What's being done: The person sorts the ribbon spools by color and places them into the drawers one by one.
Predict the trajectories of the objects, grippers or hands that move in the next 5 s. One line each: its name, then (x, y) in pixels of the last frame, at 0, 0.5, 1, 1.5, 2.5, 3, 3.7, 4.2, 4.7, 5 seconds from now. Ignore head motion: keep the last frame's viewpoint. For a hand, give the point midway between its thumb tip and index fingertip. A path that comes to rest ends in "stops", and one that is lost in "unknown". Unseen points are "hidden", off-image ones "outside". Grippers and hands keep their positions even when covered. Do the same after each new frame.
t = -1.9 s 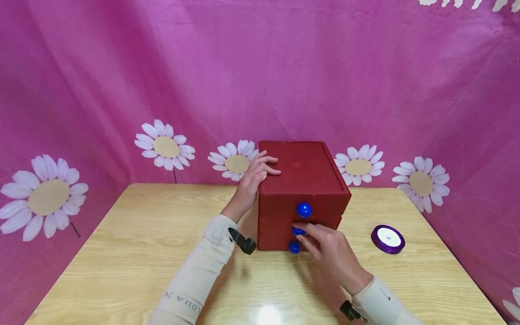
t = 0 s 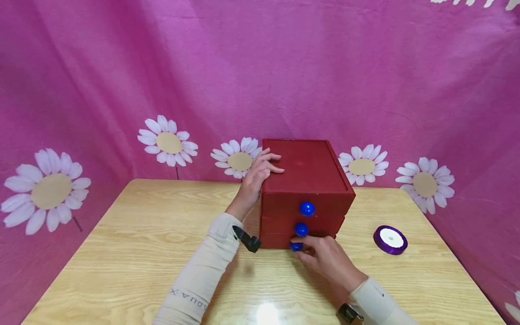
red plastic drawer with blue knob: (295, 242) (296, 242) (296, 244) (297, 248) (298, 259) (298, 266) (299, 278) stops
right hand: (296, 246) (295, 246) (295, 248) (296, 255) (298, 276) (297, 288) (298, 309) (300, 310) stops

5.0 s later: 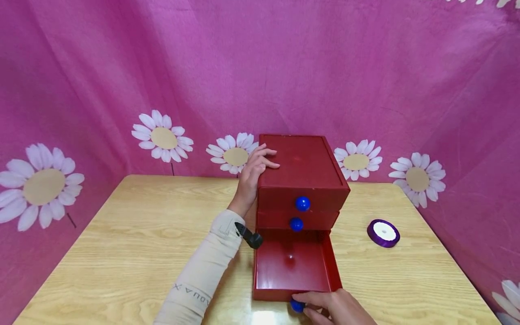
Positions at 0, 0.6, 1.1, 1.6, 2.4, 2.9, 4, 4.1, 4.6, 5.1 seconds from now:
purple ribbon spool: (383, 233) (383, 233) (383, 233) (383, 233) (381, 232) (379, 233) (354, 245) (354, 245) (345, 242) (323, 248)
right hand: (298, 303) (322, 279) (356, 243) (375, 229) (378, 224) (376, 226) (350, 239) (351, 239) (341, 238) (319, 247)

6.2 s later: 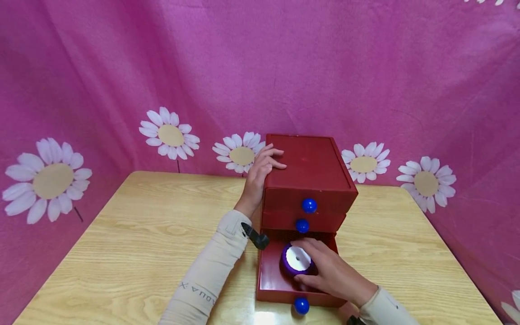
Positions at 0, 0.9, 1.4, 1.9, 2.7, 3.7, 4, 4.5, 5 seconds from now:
red plastic drawer with blue knob: (299, 274) (299, 274) (299, 274) (299, 274) (299, 274) (300, 274) (300, 271) (300, 260) (299, 250)
right hand: (294, 258) (294, 260) (297, 259) (307, 274) (299, 320) (293, 311) (294, 305) (295, 282) (297, 264)

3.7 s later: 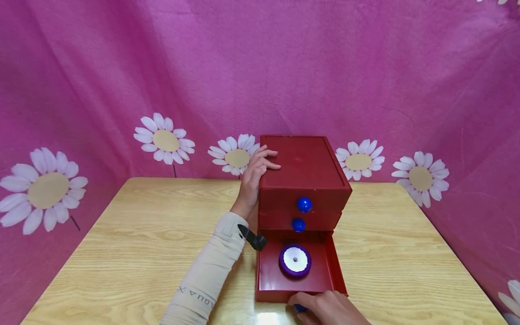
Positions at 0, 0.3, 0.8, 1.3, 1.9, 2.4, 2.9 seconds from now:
red plastic drawer with blue knob: (298, 274) (298, 270) (298, 260) (297, 250) (297, 243) (295, 240) (294, 239)
right hand: (292, 311) (293, 305) (294, 281) (295, 263) (293, 251) (291, 246) (292, 245)

